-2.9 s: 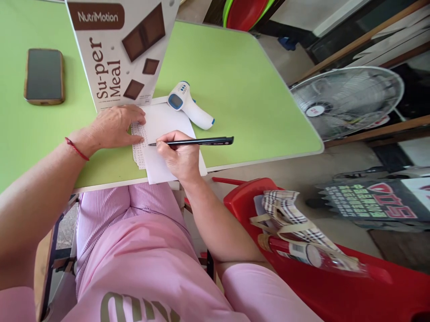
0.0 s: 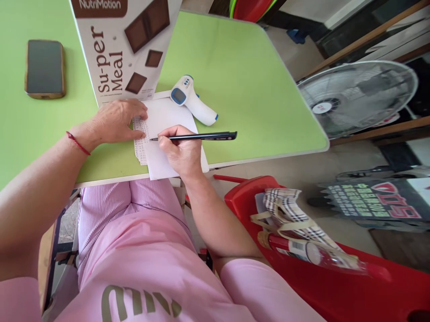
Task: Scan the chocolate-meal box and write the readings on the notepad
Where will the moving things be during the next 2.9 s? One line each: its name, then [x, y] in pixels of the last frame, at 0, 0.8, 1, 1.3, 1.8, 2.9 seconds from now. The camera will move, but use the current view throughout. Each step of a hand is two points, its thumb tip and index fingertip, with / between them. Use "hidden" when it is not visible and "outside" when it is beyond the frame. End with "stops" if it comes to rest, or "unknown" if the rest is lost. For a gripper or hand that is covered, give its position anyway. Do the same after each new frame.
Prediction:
black pen: [193, 137] [188, 140] [189, 140] [189, 140] [191, 139] [200, 111]
right hand: [159, 140]/[159, 142] [158, 142]/[156, 143] [158, 141]/[157, 142] [158, 141]/[156, 142] [160, 136]/[160, 138] [168, 111]/[170, 116]

